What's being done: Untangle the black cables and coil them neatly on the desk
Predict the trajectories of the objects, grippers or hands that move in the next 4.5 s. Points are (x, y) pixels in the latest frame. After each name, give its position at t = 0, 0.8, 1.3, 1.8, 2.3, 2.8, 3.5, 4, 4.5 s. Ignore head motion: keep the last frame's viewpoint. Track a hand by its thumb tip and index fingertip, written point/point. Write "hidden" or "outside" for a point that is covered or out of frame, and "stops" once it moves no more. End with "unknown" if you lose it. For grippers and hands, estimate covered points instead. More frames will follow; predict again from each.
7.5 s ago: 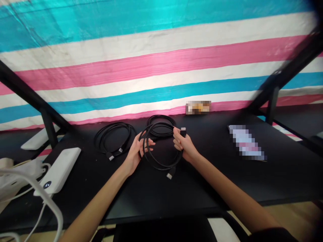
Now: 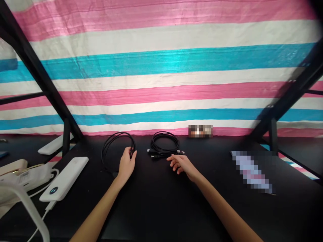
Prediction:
black cable: (118, 153) (162, 161) (159, 161) (159, 165) (160, 156) (154, 148) (139, 142) (157, 154) (160, 163)
left hand: (135, 151)/(134, 149) (165, 182)/(172, 176) (142, 153)/(138, 144) (141, 148)/(143, 151) (135, 146)/(138, 147) (115, 145)/(120, 146) (82, 145)/(90, 145) (117, 142)/(121, 139) (139, 148)/(139, 150)
right hand: (171, 155)/(167, 160) (177, 146)/(170, 147) (173, 150)/(168, 146) (175, 149)/(170, 147) (185, 142)/(176, 145) (190, 141)/(185, 146) (198, 139)/(194, 147) (192, 141)/(188, 150) (184, 145)/(180, 150)

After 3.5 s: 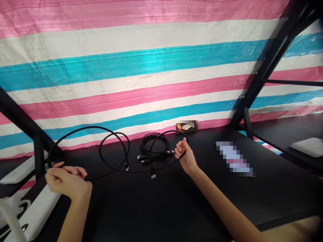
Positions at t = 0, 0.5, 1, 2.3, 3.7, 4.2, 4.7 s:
black cable: (119, 153) (140, 162) (146, 171) (146, 168) (142, 162) (139, 157) (136, 167)
left hand: (53, 167)/(64, 165) (98, 156)/(104, 151) (125, 157)/(127, 158) (121, 166)/(124, 163) (103, 153)/(112, 154) (86, 155)/(88, 156) (90, 155)/(87, 172)
right hand: (183, 138)/(181, 146) (178, 140)/(176, 150) (171, 146)/(168, 151) (163, 152)/(157, 161) (183, 139)/(173, 147) (189, 135)/(182, 144) (188, 135)/(182, 146)

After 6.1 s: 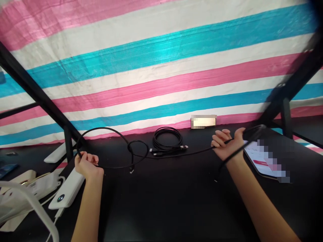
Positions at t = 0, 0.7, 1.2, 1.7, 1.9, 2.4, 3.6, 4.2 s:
black cable: (144, 151) (156, 161) (157, 162) (156, 162) (157, 159) (154, 154) (159, 156) (153, 154)
left hand: (90, 153)/(84, 154) (114, 148)/(107, 147) (149, 151)/(144, 138) (146, 163)/(143, 166) (146, 158)/(146, 157) (135, 145)/(133, 137) (145, 151)/(148, 150) (113, 144)/(115, 141)
right hand: (243, 125)/(229, 134) (233, 124)/(216, 139) (205, 135)/(191, 154) (203, 134)/(192, 154) (201, 135)/(192, 153) (204, 133)/(195, 152) (195, 135)/(190, 151) (208, 128)/(205, 142)

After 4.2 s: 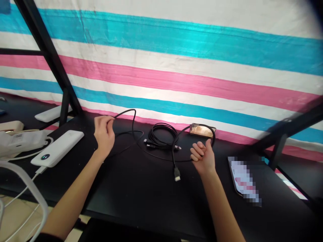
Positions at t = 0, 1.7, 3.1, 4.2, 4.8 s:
black cable: (149, 143) (154, 143) (157, 147) (163, 144) (170, 158)
left hand: (112, 121)/(115, 119) (105, 119)/(105, 116) (137, 131)/(147, 129) (118, 124)/(122, 124) (168, 173)/(182, 169)
right hand: (209, 136)/(202, 148) (205, 145)/(203, 143) (189, 141)/(175, 139) (200, 144)/(191, 158) (196, 148)/(175, 144)

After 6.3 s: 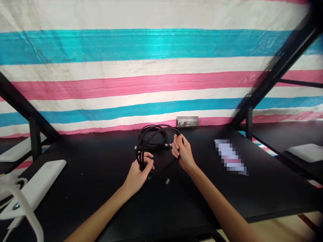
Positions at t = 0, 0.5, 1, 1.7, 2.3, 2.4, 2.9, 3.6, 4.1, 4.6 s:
black cable: (158, 149) (156, 142) (152, 146) (152, 151) (154, 160) (154, 161) (155, 167) (156, 178) (156, 184) (160, 176)
left hand: (153, 160)/(153, 158) (149, 156)/(149, 151) (143, 151)/(143, 148) (137, 147)/(138, 146) (137, 147)/(140, 145) (139, 148)/(142, 147) (143, 152)/(141, 148) (144, 157)/(146, 153) (144, 158)/(149, 156) (147, 160)/(148, 160)
right hand: (178, 135)/(174, 138) (173, 136)/(171, 141) (156, 154)/(155, 159) (160, 151)/(164, 163) (161, 148)/(162, 140) (162, 149)/(163, 137) (161, 147)/(161, 147) (157, 153)/(154, 149) (155, 158)/(159, 161) (161, 150)/(163, 151)

